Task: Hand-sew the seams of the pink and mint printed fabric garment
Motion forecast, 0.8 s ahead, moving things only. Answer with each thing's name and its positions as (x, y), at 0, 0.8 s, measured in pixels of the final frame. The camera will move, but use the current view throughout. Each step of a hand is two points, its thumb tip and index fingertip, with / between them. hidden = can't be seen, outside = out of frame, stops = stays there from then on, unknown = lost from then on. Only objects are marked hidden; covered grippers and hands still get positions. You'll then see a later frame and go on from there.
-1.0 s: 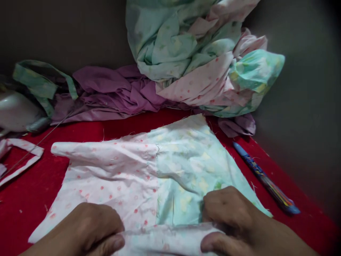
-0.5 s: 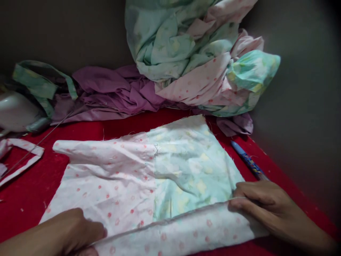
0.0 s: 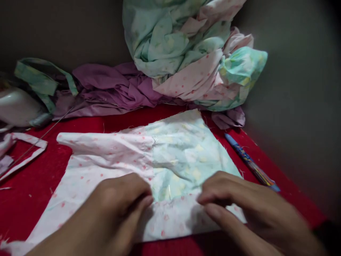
left hand: (156, 197)/(152, 215) (167, 188)/(165, 200)
right hand: (208, 196)/(203, 200) (178, 174)/(178, 178)

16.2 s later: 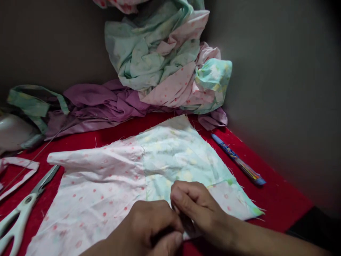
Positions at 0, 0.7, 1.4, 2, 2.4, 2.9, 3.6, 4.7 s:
right hand: (176, 188)/(185, 214) (182, 183)/(179, 189) (180, 207)/(181, 213) (183, 215)/(179, 223) (180, 218)/(189, 234) (187, 177)/(183, 178) (173, 175)/(171, 176) (150, 200)/(150, 197)

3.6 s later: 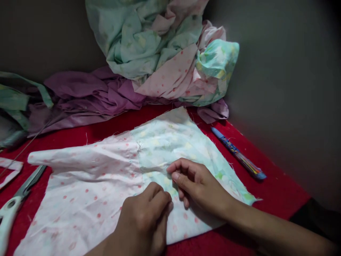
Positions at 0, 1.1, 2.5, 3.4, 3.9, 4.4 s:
pink and mint printed fabric garment: (142, 179) (135, 184) stops
left hand: (166, 203)/(173, 211) (136, 188)/(136, 202) (141, 182)/(143, 182) (141, 188)/(141, 201) stops
right hand: (171, 173)/(169, 174) (146, 202)/(147, 198) (144, 195)/(147, 195) (145, 195)/(146, 197) (145, 192)/(146, 195) (149, 192)/(150, 193)

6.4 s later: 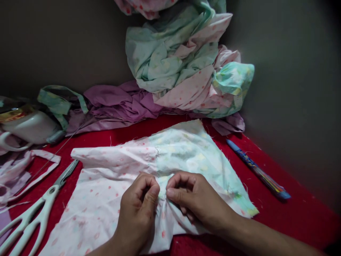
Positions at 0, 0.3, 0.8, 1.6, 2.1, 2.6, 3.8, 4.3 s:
left hand: (159, 183)/(157, 197) (159, 184)/(157, 198) (157, 191)/(159, 206) (168, 195)/(174, 207) (164, 202)/(171, 213) (164, 203)/(165, 217) (164, 201)/(165, 217) (157, 206)/(167, 215)
right hand: (163, 192)/(168, 194) (165, 201)/(171, 200) (165, 209)/(172, 196) (172, 216)/(175, 206) (168, 212)/(171, 204) (168, 218)/(174, 204) (169, 216)/(174, 204) (171, 213)/(175, 203)

